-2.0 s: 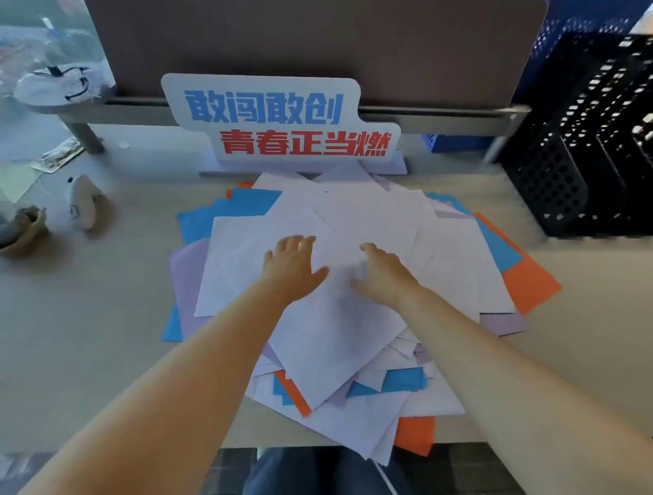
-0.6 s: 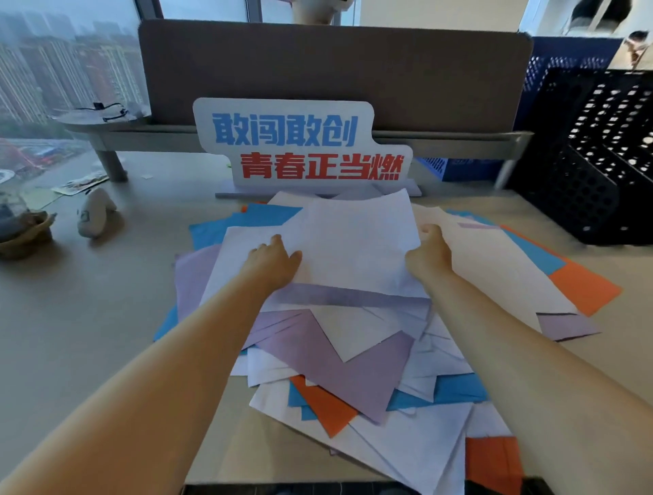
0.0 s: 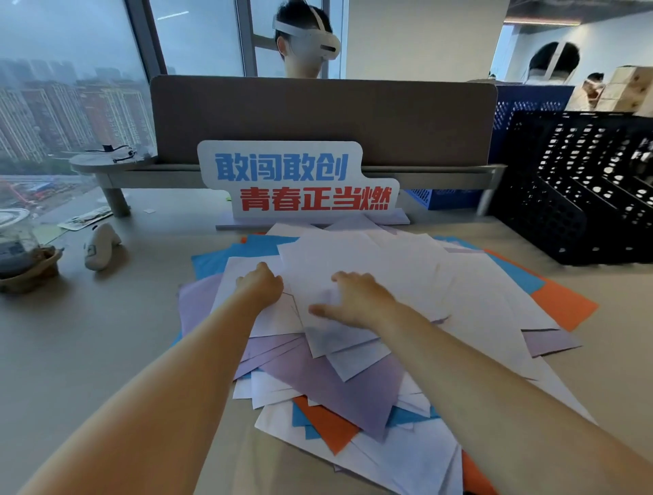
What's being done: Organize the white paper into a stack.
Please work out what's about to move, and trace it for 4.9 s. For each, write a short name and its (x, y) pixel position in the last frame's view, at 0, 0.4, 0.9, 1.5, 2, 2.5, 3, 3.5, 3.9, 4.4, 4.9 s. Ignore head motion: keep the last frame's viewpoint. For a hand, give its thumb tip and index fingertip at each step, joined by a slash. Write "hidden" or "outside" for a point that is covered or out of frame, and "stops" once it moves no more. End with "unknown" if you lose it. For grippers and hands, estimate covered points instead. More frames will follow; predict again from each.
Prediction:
stack of white paper: (357, 281) (357, 280) (356, 277) (352, 273) (343, 275) (338, 270) (346, 270) (355, 262) (369, 276) (370, 277) (374, 277)
left hand: (275, 274)/(260, 267) (275, 293)/(273, 287) (287, 300)/(287, 282) (299, 290)/(300, 280) (316, 298)/(323, 270) (311, 291)/(322, 281) (309, 294)/(325, 282) (315, 281)/(322, 246) (316, 306)/(288, 278) (313, 309)/(277, 272) (311, 300)/(293, 278)
right hand: (309, 308)/(334, 277) (305, 316)/(315, 292) (340, 298)/(349, 308) (388, 304)/(379, 305) (371, 311)/(378, 300) (351, 294)/(340, 291) (342, 307)/(345, 299) (378, 286)/(356, 265) (350, 314)/(362, 307) (355, 321)/(357, 301) (362, 310)/(357, 300)

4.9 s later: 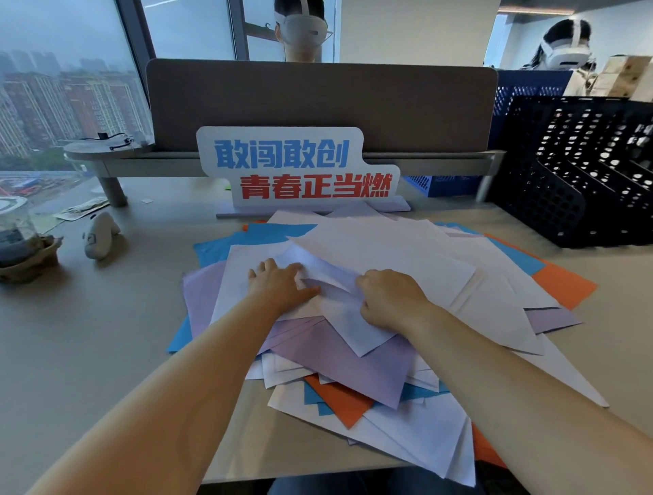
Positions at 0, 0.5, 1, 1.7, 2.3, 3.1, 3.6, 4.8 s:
stack of white paper: (380, 260) (369, 231) (368, 207) (315, 216) (312, 265) (316, 274) (320, 270) (409, 247)
white paper sheet: (349, 316) (349, 316) (381, 290) (319, 280) hidden hidden hidden hidden
left hand: (317, 284)/(297, 263) (331, 284)/(284, 255) (325, 272)/(289, 254) (282, 254)/(283, 256) (217, 249)/(216, 265) (237, 280)/(235, 277) (237, 288)/(241, 285) (311, 240)/(312, 243)
right hand: (368, 293)/(363, 283) (415, 251)/(401, 237) (418, 260)/(386, 230) (358, 263)/(335, 231) (345, 293)/(313, 281) (312, 318)/(311, 282) (335, 280)/(346, 252) (479, 264)/(483, 252)

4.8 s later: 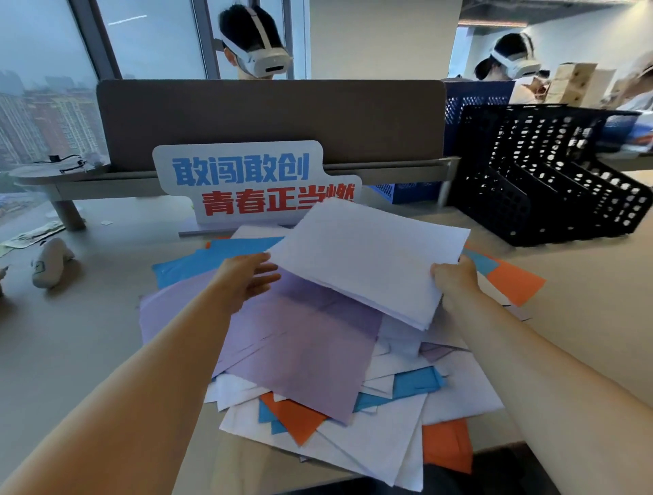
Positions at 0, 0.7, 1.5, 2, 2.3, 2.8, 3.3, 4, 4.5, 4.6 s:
stack of white paper: (369, 255) (409, 256) (401, 282) (398, 291) (398, 297) (400, 291) (390, 293) stops
white paper sheet: (432, 305) (432, 305) (474, 306) (491, 224) (414, 213) hidden hidden hidden hidden hidden
white paper sheet: hidden hidden hidden hidden hidden (493, 288) (493, 288) (468, 269) (475, 253) (481, 252)
left hand: (269, 255)/(272, 258) (382, 278)/(384, 262) (352, 288)/(352, 273) (349, 292)/(357, 275) (352, 267)/(358, 285) (352, 287)/(345, 285) (343, 299)/(329, 269) (343, 275)/(336, 268) (350, 280)/(340, 273) (347, 279)/(338, 274)
right hand: (435, 268)/(438, 257) (501, 271)/(481, 279) (473, 309)/(475, 304) (541, 200)/(534, 206) (436, 231)/(434, 238) (397, 330)/(395, 326) (427, 309)/(453, 290) (445, 295)/(480, 286) (458, 282)/(461, 272) (461, 277)/(464, 276)

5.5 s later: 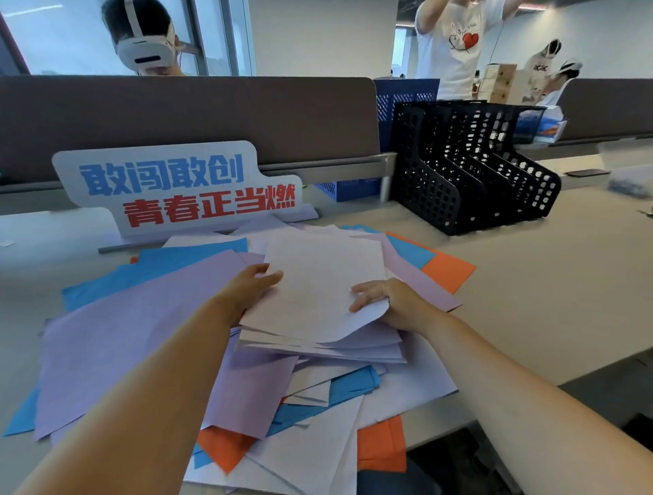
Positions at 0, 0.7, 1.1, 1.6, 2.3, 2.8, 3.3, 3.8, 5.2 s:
stack of white paper: (321, 294) (320, 293) (321, 290) (304, 293) (296, 288) (314, 294) (333, 295) (339, 295) (325, 316)
loose white paper sheets: hidden (385, 279) (391, 266) (380, 271) (385, 231) (390, 256) (418, 262) (426, 188) (349, 278)
purple paper sheet: hidden hidden hidden hidden hidden (379, 277) (397, 285) (418, 294) (326, 249)
left hand: (280, 272)/(272, 270) (275, 281)/(269, 277) (276, 282)/(271, 278) (261, 280)/(255, 274) (253, 285)/(249, 278) (267, 293)/(270, 270) (290, 289)/(293, 269) (296, 292)/(301, 272) (274, 291)/(276, 285)
right hand: (372, 313)/(352, 310) (387, 289)/(407, 277) (379, 273)/(381, 275) (387, 281)/(387, 270) (423, 234)/(420, 231) (408, 265)/(397, 267) (431, 273)/(463, 269) (474, 206)/(463, 205) (370, 278)/(365, 279)

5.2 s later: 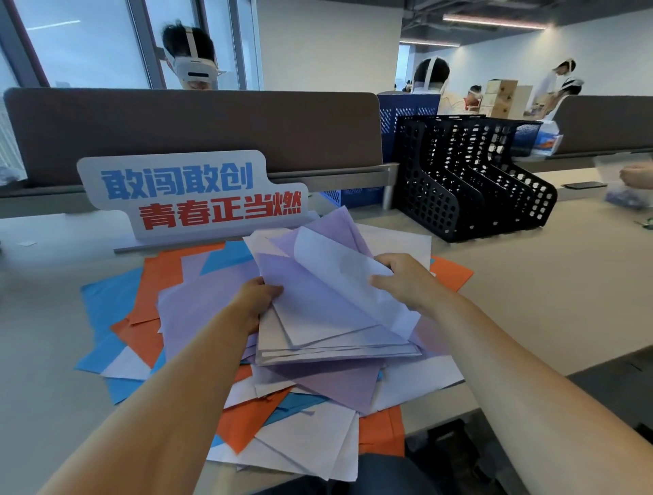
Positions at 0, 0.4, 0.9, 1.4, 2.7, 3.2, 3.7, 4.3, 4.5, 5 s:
stack of white paper: (329, 316) (304, 327) (308, 365) (286, 371) (339, 334) stops
loose white paper sheets: (352, 278) (294, 249) hidden hidden hidden hidden hidden hidden hidden hidden
purple paper sheet: (332, 250) (281, 255) (265, 317) (311, 327) (417, 222) (432, 218) (427, 217) (427, 218) (429, 219) (445, 226)
left hand: (281, 290)/(283, 285) (255, 297)/(264, 289) (257, 307)/(260, 314) (281, 304)/(259, 308) (368, 270)/(369, 270) (391, 273)/(384, 253) (399, 279)/(379, 251) (401, 282)/(378, 260) (398, 276)/(381, 262) (372, 230)/(375, 228)
right hand: (373, 278)/(368, 279) (314, 281)/(321, 277) (296, 323)/(315, 323) (263, 313)/(290, 311) (482, 248)/(477, 241) (451, 257)/(448, 249) (474, 249)/(464, 241) (475, 246)/(465, 239) (471, 247)/(461, 241) (449, 257)/(446, 252)

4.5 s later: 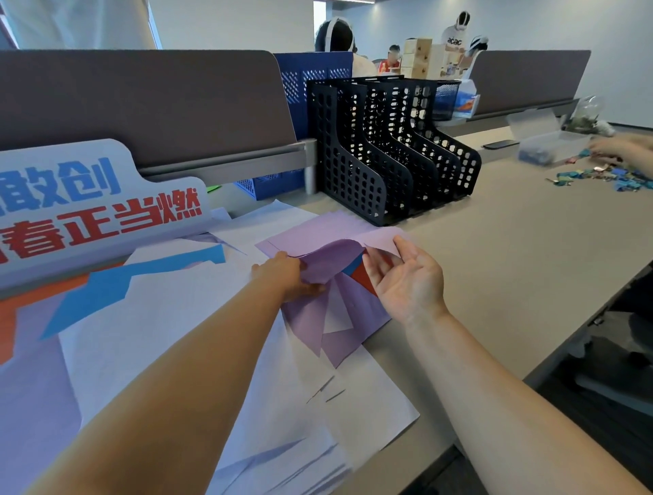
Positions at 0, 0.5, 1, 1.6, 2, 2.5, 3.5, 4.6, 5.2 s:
stack of white paper: (260, 393) (260, 393) (225, 397) (206, 388) (209, 389) (203, 379) (127, 264) (147, 276) (324, 223)
purple paper sheet: (337, 237) (356, 250) (358, 349) (341, 386) (341, 386) (341, 386) (341, 386) (341, 386) hidden
left hand: (325, 284)/(305, 266) (282, 238)/(287, 232) (140, 375)/(166, 362) (92, 396)/(83, 394) (88, 394)/(73, 407) (111, 387)/(97, 349) outside outside (282, 218)/(273, 214)
right hand: (401, 244)/(390, 234) (378, 258)/(374, 250) (335, 318)/(372, 280) (239, 370)/(279, 313) (240, 346)/(275, 314) (245, 338)/(265, 339) (198, 215)/(220, 181) (260, 126)/(258, 61) (386, 255)/(377, 242)

